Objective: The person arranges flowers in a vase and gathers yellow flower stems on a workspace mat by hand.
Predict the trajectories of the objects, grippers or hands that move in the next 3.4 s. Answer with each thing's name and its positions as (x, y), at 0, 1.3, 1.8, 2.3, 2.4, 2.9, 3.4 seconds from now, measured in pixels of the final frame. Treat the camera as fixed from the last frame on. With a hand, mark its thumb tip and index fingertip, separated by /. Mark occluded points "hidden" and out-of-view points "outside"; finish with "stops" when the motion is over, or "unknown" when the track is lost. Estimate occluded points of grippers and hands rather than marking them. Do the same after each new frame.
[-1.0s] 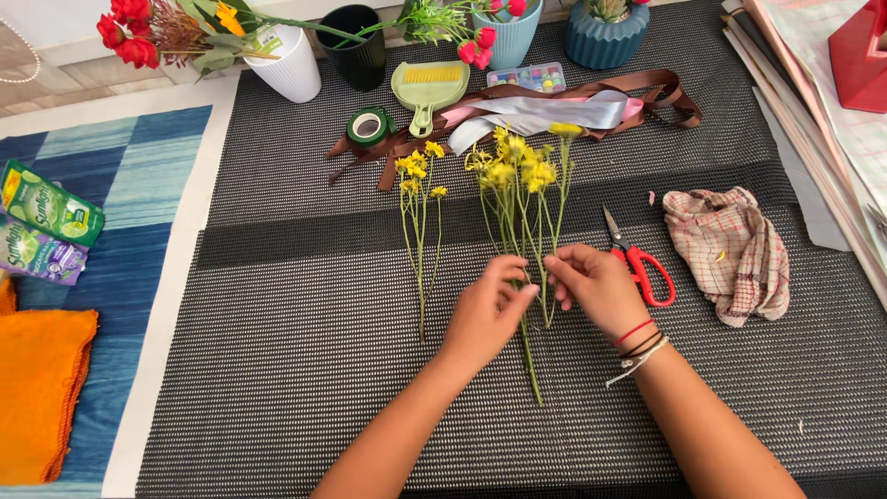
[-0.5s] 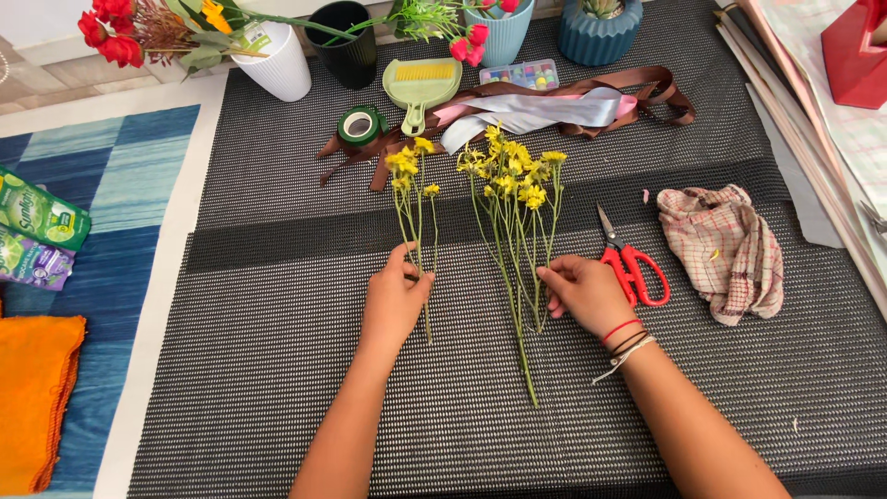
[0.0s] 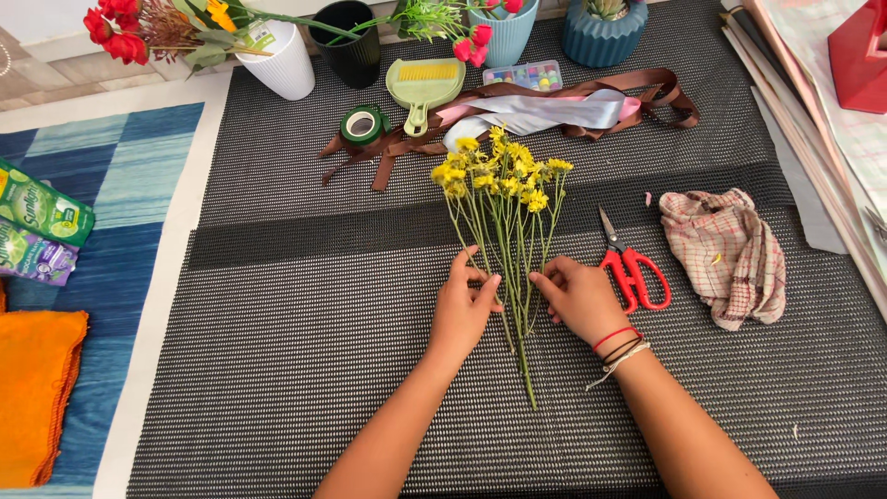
left hand: (496, 277)/(473, 248) (492, 265)/(478, 283) (521, 280)/(498, 254) (520, 285)/(493, 248) (519, 285)/(494, 246) (524, 298)/(500, 246) (532, 298)/(483, 241)
right hand: (534, 279)/(541, 283) (531, 270)/(540, 265) (528, 279)/(537, 247) (533, 273)/(534, 252) (533, 276)/(530, 254) (531, 277)/(524, 258) (529, 278)/(531, 250)

